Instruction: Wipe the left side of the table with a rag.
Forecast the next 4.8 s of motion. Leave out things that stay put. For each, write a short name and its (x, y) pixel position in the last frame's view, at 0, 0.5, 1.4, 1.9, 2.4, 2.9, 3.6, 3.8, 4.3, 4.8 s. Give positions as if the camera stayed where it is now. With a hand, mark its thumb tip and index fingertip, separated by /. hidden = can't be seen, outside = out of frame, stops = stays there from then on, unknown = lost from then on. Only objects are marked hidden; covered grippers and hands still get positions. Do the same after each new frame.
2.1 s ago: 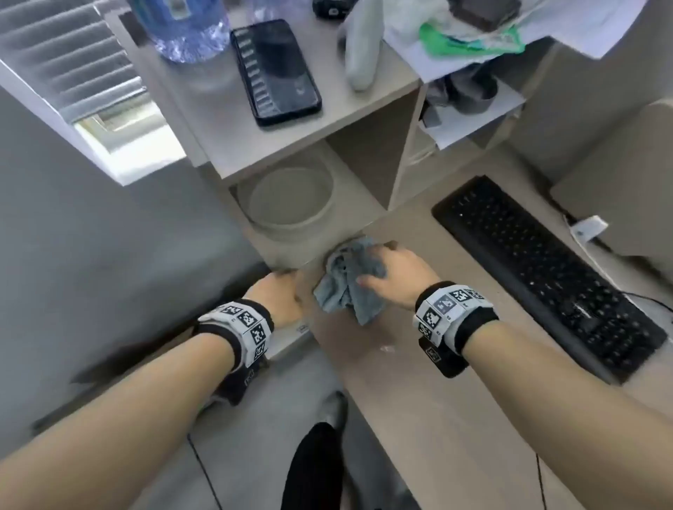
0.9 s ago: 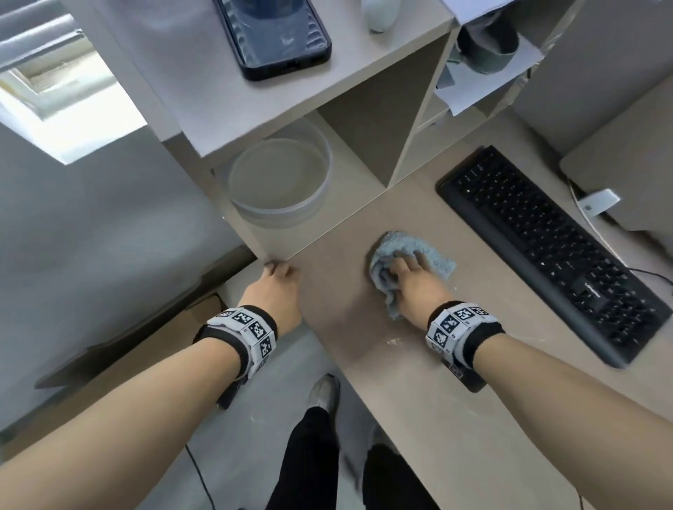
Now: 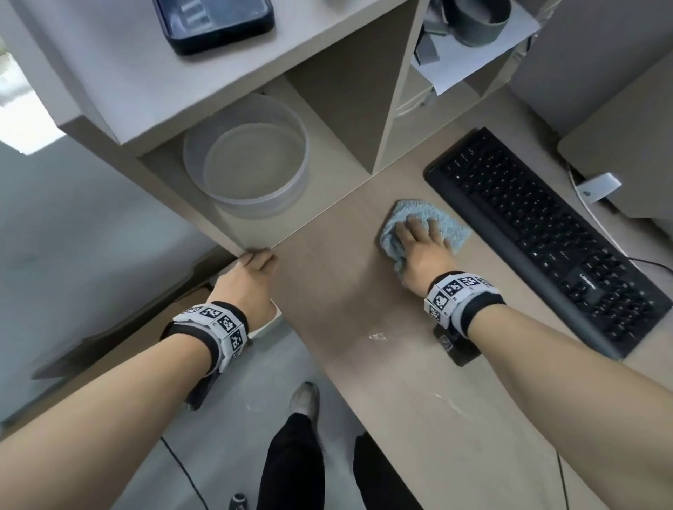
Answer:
light blue rag: (417, 228) (361, 270) (373, 334) (380, 354) (513, 315) (414, 307) (419, 266) (460, 258) (383, 249) (287, 313)
left hand: (263, 301)/(276, 259) (232, 316)/(255, 275) (284, 325)/(297, 285) (287, 327)/(297, 287) (289, 323)/(296, 286) (274, 325)/(296, 282) (266, 313)/(297, 283) (252, 297)/(277, 265) (245, 306)/(273, 269) (237, 311)/(261, 276)
right hand: (400, 263)/(400, 222) (357, 291)/(349, 264) (371, 351)/(362, 329) (384, 369)/(371, 338) (511, 328)/(517, 308) (424, 312)/(412, 291) (430, 277)/(418, 258) (462, 273)/(460, 252) (391, 262)/(383, 241) (302, 318)/(285, 312)

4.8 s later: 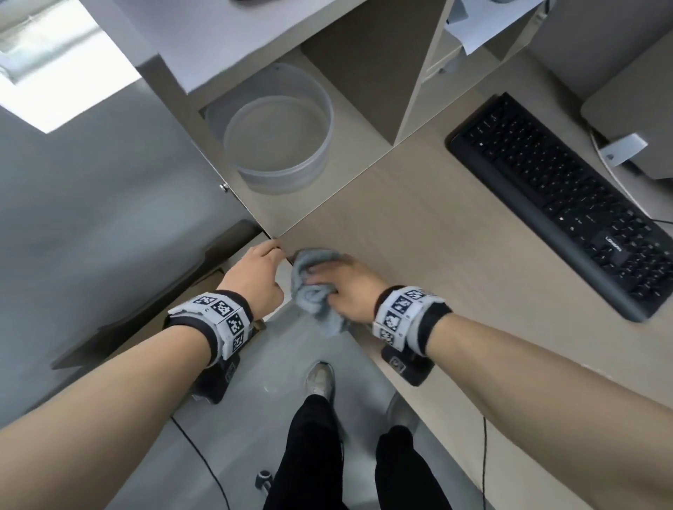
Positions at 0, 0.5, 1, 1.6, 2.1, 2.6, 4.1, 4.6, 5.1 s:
light blue rag: (318, 285) (316, 297) (380, 318) (440, 310) (503, 269) (616, 363) (402, 381) (393, 385) (389, 403)
left hand: (268, 284)/(288, 250) (266, 294)/(276, 256) (319, 297)/(325, 260) (332, 295)/(335, 258) (347, 268)/(352, 237) (410, 283)/(427, 257) (359, 308)/(384, 283) (348, 317)/(370, 281) (351, 317)/(368, 281)
right hand: (333, 288)/(315, 284) (327, 308)/(311, 302) (398, 343)/(374, 326) (419, 338)/(423, 308) (465, 285)/(486, 255) (577, 392)/(592, 353) (413, 385)/(394, 364) (403, 393)/(385, 367) (398, 408)/(380, 391)

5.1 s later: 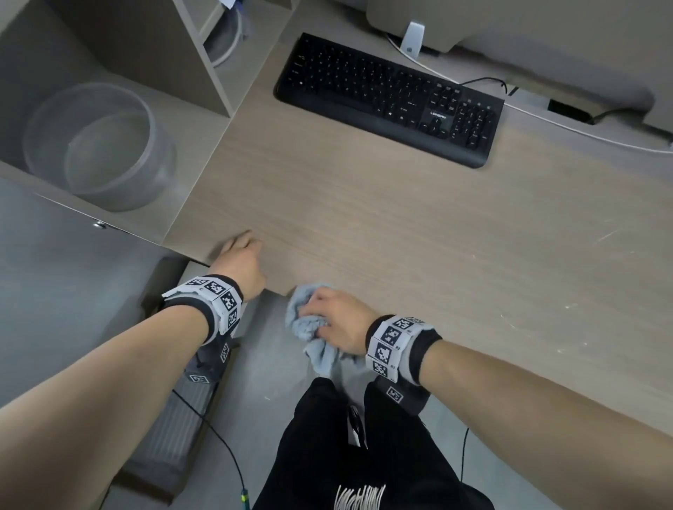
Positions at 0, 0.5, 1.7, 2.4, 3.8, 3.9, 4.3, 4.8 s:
light blue rag: (313, 324) (324, 328) (459, 251) (402, 290) (623, 265) (645, 258) (564, 227) (647, 189)
left hand: (253, 273)/(258, 239) (265, 275)/(273, 243) (363, 241)/(376, 213) (331, 242)/(351, 221) (468, 225)/(482, 205) (484, 220)/(498, 198) (488, 209)/(504, 189) (490, 202)/(505, 189)
right hand: (321, 323)/(303, 319) (333, 326)/(312, 318) (464, 260)/(451, 242) (411, 297)/(391, 281) (632, 273)/(630, 248) (655, 266)/(652, 242) (568, 240)/(559, 214) (604, 215)/(616, 183)

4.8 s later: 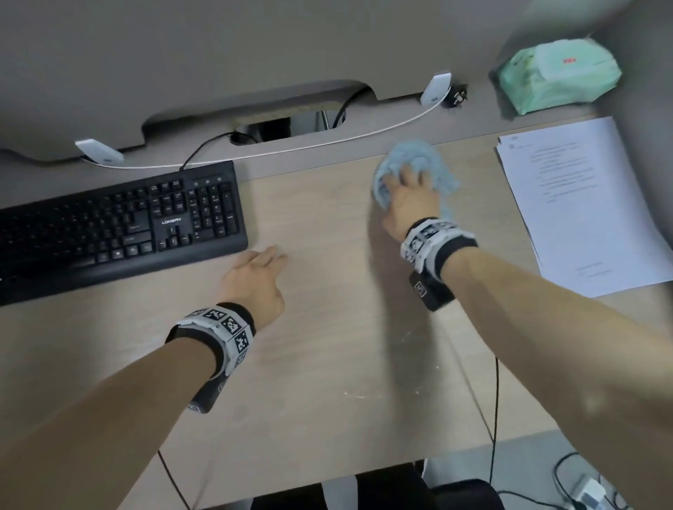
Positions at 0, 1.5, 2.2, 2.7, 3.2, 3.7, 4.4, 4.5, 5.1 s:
light blue rag: (413, 174) (306, 352) (263, 477) (247, 502) (285, 446) (390, 328) (414, 348) (397, 360) (295, 429)
left hand: (270, 287)/(285, 254) (229, 327)/(253, 292) (203, 410)/(232, 366) (195, 432)/(224, 386) (196, 427)/(223, 385) (222, 391)/(250, 350) (230, 393)/(256, 353) (232, 395)/(256, 355) (233, 398)/(256, 353)
right hand: (393, 219)/(388, 177) (313, 393)/(293, 362) (287, 482)/(264, 473) outside/(245, 501) (303, 451)/(281, 445) (388, 361)/(379, 324) (409, 380)/(405, 336) (383, 405)/(386, 362) (298, 443)/(300, 411)

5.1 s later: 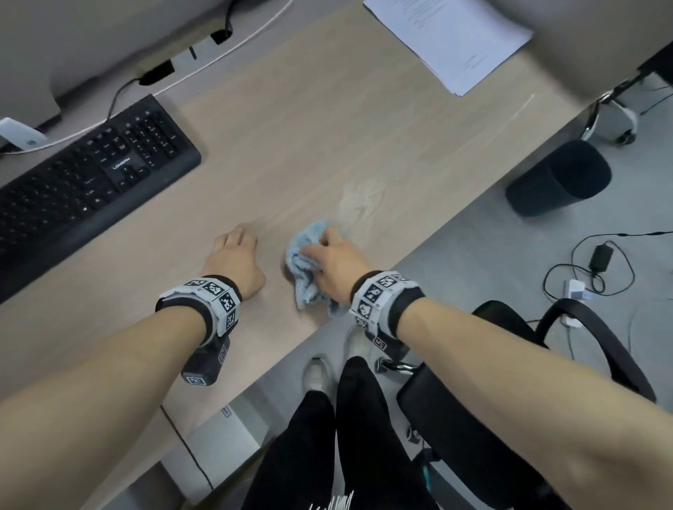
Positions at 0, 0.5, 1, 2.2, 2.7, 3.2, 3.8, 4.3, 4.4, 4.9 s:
light blue rag: (310, 265) (393, 224) (332, 183) (463, 195) (399, 209) (403, 141) (480, 153) (468, 124) (496, 115) (496, 106)
left hand: (249, 272)/(251, 237) (260, 268)/(270, 234) (258, 244)/(275, 238) (303, 181)/(311, 154) (305, 181)/(318, 161) (305, 175)/(316, 152) (352, 149)/(360, 126) (367, 134)/(374, 112) (369, 127)/(375, 104) (382, 127)/(377, 113)
right hand: (318, 271)/(308, 252) (403, 232)/(398, 206) (341, 190)/(336, 166) (476, 198)/(473, 183) (410, 218)/(403, 188) (417, 139)/(417, 117) (493, 153)/(491, 137) (471, 139)/(470, 121) (498, 132)/(499, 112) (501, 113)/(503, 100)

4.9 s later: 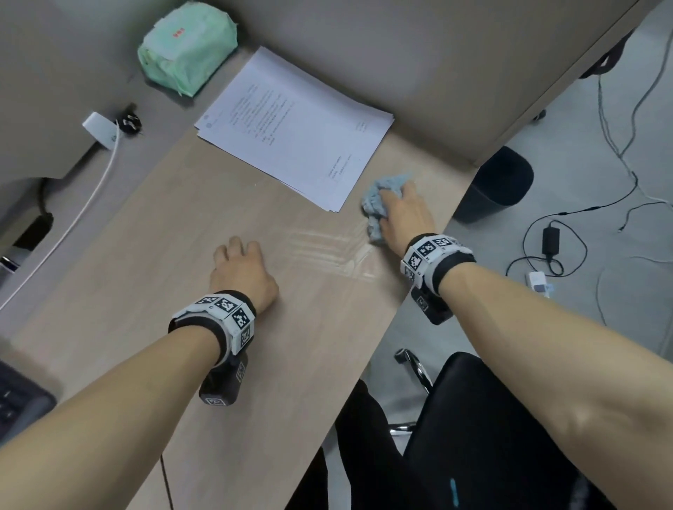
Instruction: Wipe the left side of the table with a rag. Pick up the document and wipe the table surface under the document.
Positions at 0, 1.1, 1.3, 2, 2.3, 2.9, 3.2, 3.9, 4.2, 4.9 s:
light blue rag: (382, 202) (377, 193) (401, 172) (325, 243) (436, 235) (313, 275) stops
stack of white printed papers: (296, 127) (296, 127) (296, 127) (296, 127) (296, 127) (296, 127) (296, 127) (277, 129) (194, 181) outside
left hand: (262, 277)/(254, 255) (255, 286)/(253, 255) (254, 286)/(253, 253) (248, 312)/(245, 270) (246, 315)/(246, 270) (236, 254)/(240, 245) (255, 197)/(257, 198) (247, 156)/(250, 178) (179, 220)/(180, 208) outside
right hand: (386, 218)/(385, 199) (380, 204)/(378, 182) (404, 179)/(405, 167) (325, 268)/(325, 238) (433, 259)/(442, 238) (292, 208)/(316, 189) (378, 130)/(383, 141) (356, 124)/(352, 116) (291, 192)/(283, 183) (61, 270)/(40, 246)

